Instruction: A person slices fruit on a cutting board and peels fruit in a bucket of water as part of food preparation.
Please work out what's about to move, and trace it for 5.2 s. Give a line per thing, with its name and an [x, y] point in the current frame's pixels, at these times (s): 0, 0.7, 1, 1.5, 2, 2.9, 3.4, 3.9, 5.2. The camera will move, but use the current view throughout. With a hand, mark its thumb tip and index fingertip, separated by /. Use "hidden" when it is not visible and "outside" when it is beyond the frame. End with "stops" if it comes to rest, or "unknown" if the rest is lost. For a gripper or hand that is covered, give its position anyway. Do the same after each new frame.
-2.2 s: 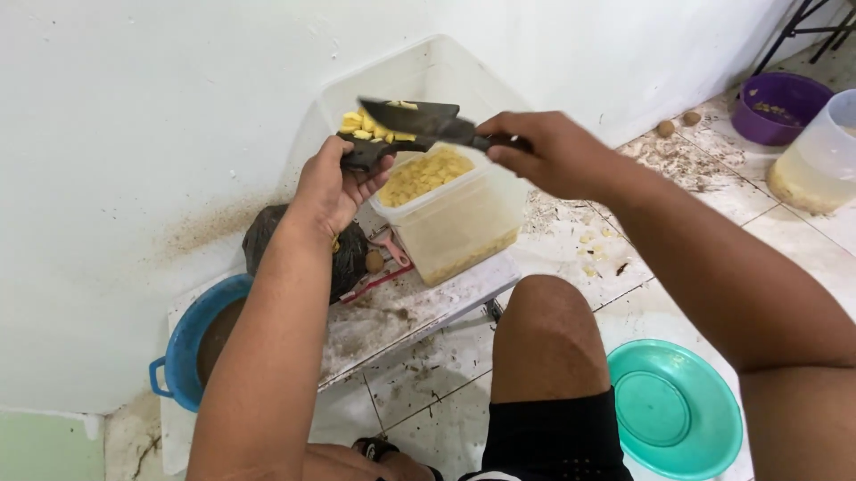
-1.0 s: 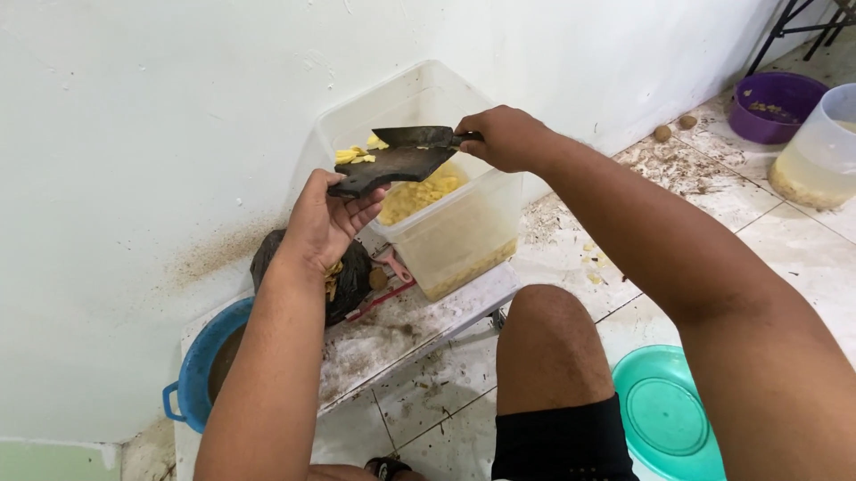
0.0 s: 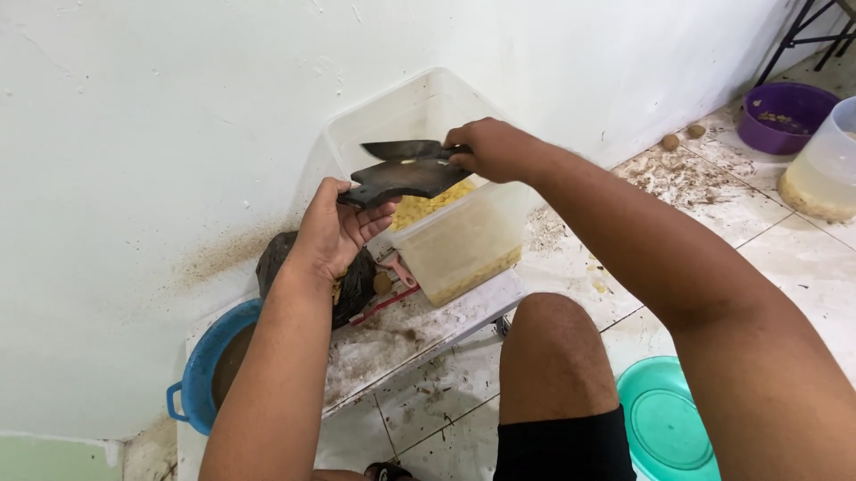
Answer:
black cutting board: [405, 179] [404, 180] [387, 182] [377, 188] [366, 184] [347, 390] [377, 348] [368, 354] [367, 346]
kitchen knife with wooden handle: [421, 150] [447, 140] [443, 124] [442, 150] [458, 151] [429, 269] [392, 346] [355, 360] [327, 375]
small whole potato: [381, 283] [381, 283] [381, 283] [381, 283] [381, 283] [381, 283] [381, 283] [381, 283] [357, 338]
left hand: [349, 185]/[382, 189] [340, 195]/[371, 194] [333, 198]/[360, 194] [330, 203]/[360, 200] [312, 202]/[342, 196] [296, 463]/[297, 439] [339, 374]/[335, 362] [356, 378]/[347, 357] [334, 347]/[342, 335]
right hand: [454, 161]/[448, 153] [473, 151]/[472, 144] [475, 132]/[479, 122] [479, 153]/[488, 150] [502, 153]/[507, 149] [510, 283]/[498, 277] [455, 352]/[444, 337] [390, 333]/[392, 326] [382, 298]/[387, 299]

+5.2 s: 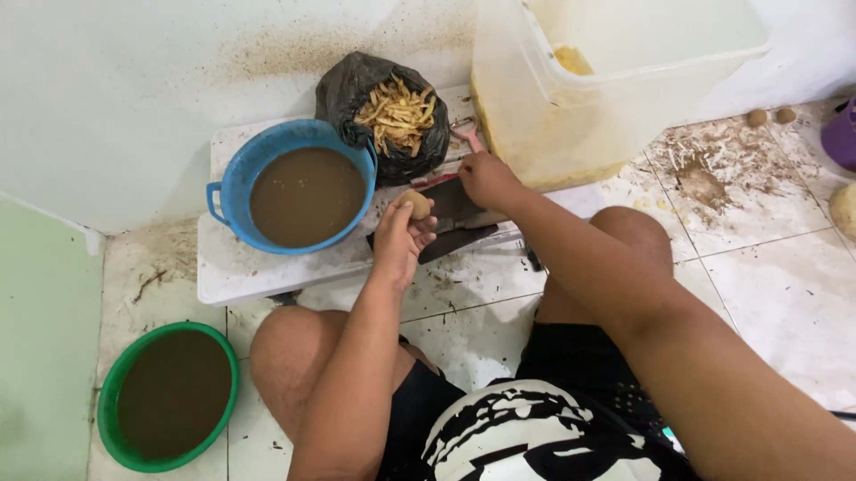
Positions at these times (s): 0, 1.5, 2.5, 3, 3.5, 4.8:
small whole potato: [415, 204] [434, 231] [449, 239] [299, 205] [298, 189] hidden
red toothbrush: [439, 180] [435, 176] [462, 152] [357, 181] [358, 188] [356, 148]
left hand: [409, 204]/[414, 195] [434, 228]/[436, 210] [458, 249]/[454, 226] [314, 201]/[293, 190] [312, 189]/[292, 174] [317, 173]/[314, 176]
right hand: [462, 171]/[463, 175] [458, 166]/[456, 166] [481, 173]/[478, 162] [379, 177]/[379, 182] [370, 175]/[368, 181] [380, 147]/[370, 148]

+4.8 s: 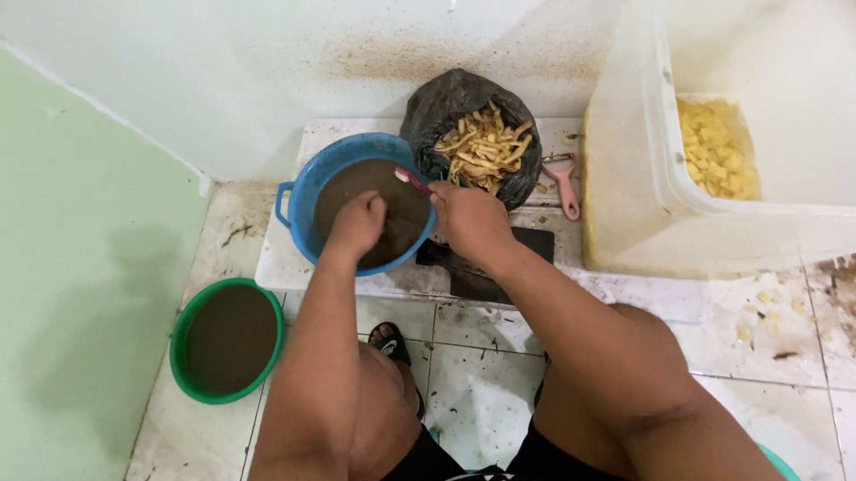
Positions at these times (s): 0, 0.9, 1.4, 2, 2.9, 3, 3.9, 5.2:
red toothbrush: [417, 184] [375, 198] [376, 206] [397, 220] [380, 216] [382, 200] [374, 216] [379, 201]
left hand: [376, 197]/[376, 195] [360, 179]/[375, 193] [348, 177]/[370, 188] [368, 185]/[379, 194] [353, 186]/[381, 193] [361, 185]/[386, 193] [346, 190]/[371, 192] [368, 190]/[383, 191]
right hand: [439, 194]/[431, 189] [394, 226]/[386, 206] [402, 249]/[392, 220] [409, 237]/[413, 239] [401, 250]/[394, 226] [400, 234]/[395, 207] [400, 259]/[389, 230] [395, 241]/[400, 240]

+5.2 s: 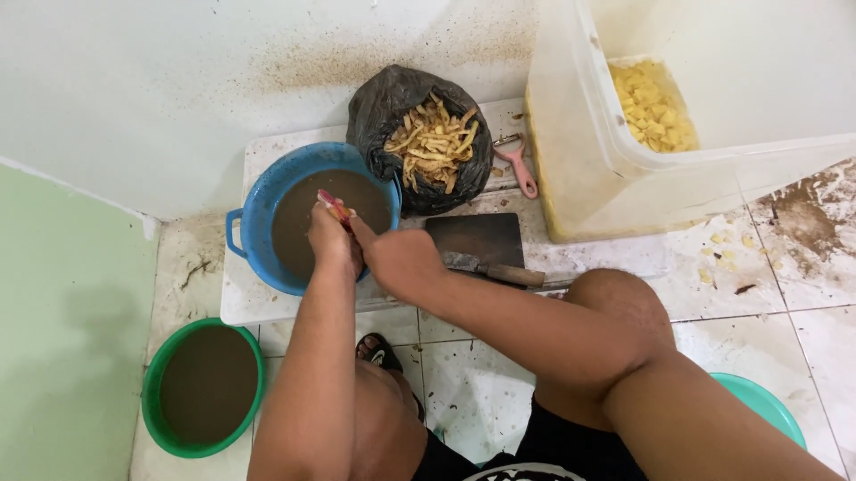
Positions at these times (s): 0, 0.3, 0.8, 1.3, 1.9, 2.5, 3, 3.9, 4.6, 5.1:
small whole potato: [340, 215] [339, 216] [333, 214] [293, 206] [339, 219] [333, 208] [327, 206] [330, 216] [329, 201] [303, 205]
red toothbrush: [340, 212] [344, 214] [339, 217] [352, 248] [338, 231] [331, 219] [333, 218] [335, 219] [333, 207] [352, 219]
left hand: [327, 203]/[343, 202] [325, 202]/[347, 203] [316, 201]/[340, 201] [279, 193]/[291, 198] [321, 203]/[343, 212] [311, 198]/[339, 202] [303, 194]/[336, 200] [320, 204]/[343, 204] [307, 194]/[330, 198] [279, 192]/[296, 199]
right hand: [364, 250]/[369, 249] [363, 252]/[367, 242] [364, 259]/[356, 244] [369, 264]/[383, 275] [360, 252]/[362, 244] [358, 245]/[349, 227] [362, 251]/[352, 227] [365, 257]/[349, 226] [371, 239]/[356, 221] [373, 241]/[371, 230]

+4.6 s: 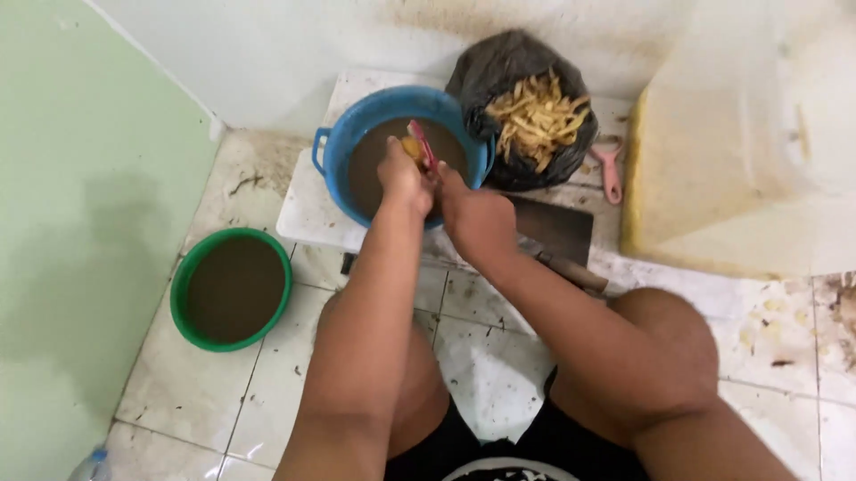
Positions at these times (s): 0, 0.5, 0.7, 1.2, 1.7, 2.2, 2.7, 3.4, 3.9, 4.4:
small whole potato: [411, 148] [388, 144] [397, 145] [410, 148] [411, 152] [374, 145] [385, 144] [407, 151] [399, 159] [413, 158]
red toothbrush: [427, 151] [438, 169] [427, 200] [422, 152] [424, 166] [442, 176] [418, 170] [426, 162] [421, 178] [429, 182]
left hand: [393, 134]/[413, 145] [372, 123]/[381, 136] [379, 121]/[389, 133] [395, 132]/[412, 132] [391, 133]/[411, 136] [362, 128]/[366, 130] [367, 121]/[387, 127] [387, 123]/[409, 144] [375, 129]/[403, 144] [385, 127]/[418, 147]
right hand: [453, 194]/[444, 172] [453, 197]/[452, 186] [442, 211]/[437, 217] [443, 194]/[436, 168] [443, 214]/[435, 179] [452, 198]/[452, 195] [443, 194]/[432, 181] [446, 194]/[437, 175] [437, 221]/[433, 197] [435, 211]/[431, 183]

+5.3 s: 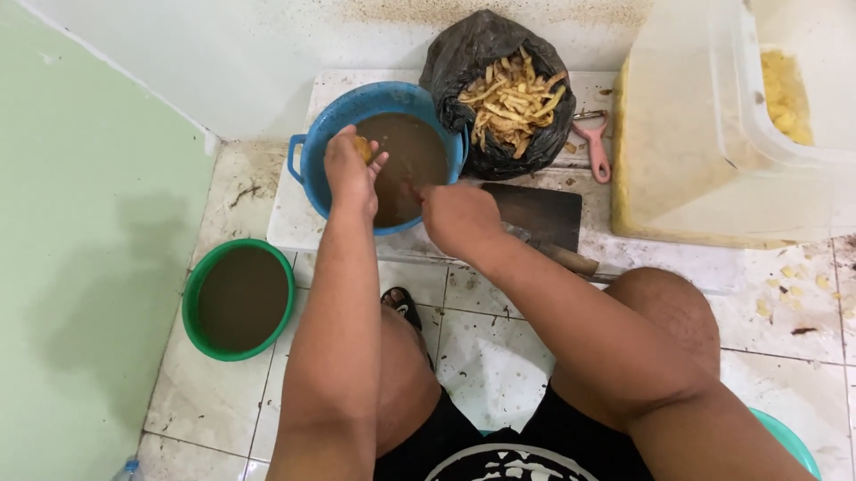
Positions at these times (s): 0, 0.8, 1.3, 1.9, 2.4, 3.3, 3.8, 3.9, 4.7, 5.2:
small whole potato: [361, 148] [376, 152] [376, 154] [372, 146] [375, 150] [374, 151] [373, 150] [382, 151] [357, 148] [365, 149]
red toothbrush: [413, 194] [385, 161] [391, 175] [394, 171] [389, 165] [393, 173] [394, 171] [392, 162] [382, 177] [386, 177]
left hand: [348, 132]/[355, 126] [366, 139]/[389, 147] [356, 135]/[378, 138] [351, 132]/[381, 136] [361, 141]/[388, 147] [353, 140]/[380, 150] [351, 135]/[364, 139] [358, 134]/[371, 137] [335, 136]/[350, 141] [340, 134]/[352, 139]
right hand: [417, 205]/[419, 211] [408, 195]/[398, 175] [409, 207]/[399, 186] [414, 211]/[406, 189] [402, 207]/[398, 184] [405, 208]/[401, 189] [407, 206]/[401, 185] [406, 199]/[399, 178] [402, 215]/[395, 194] [401, 220]/[396, 199]

